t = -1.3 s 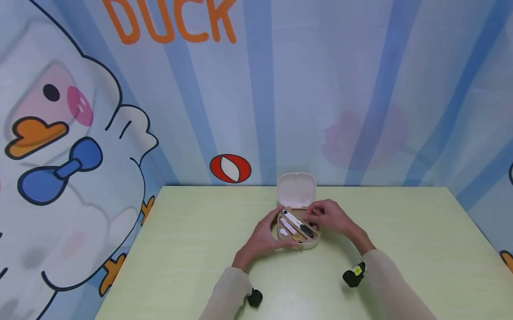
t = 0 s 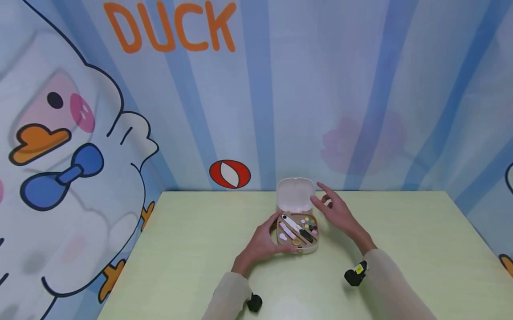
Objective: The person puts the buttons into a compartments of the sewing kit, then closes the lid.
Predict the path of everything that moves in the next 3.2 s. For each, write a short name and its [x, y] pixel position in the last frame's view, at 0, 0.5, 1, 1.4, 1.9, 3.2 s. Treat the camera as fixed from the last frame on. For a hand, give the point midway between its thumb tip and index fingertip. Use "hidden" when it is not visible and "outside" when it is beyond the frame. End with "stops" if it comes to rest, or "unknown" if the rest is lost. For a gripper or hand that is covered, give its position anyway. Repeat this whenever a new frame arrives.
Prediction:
white sewing kit lid: [296, 195] [297, 197] [297, 212] [298, 222] [297, 227] hidden
right hand: [309, 188] [309, 189] [307, 208] [305, 221] [305, 227] unknown

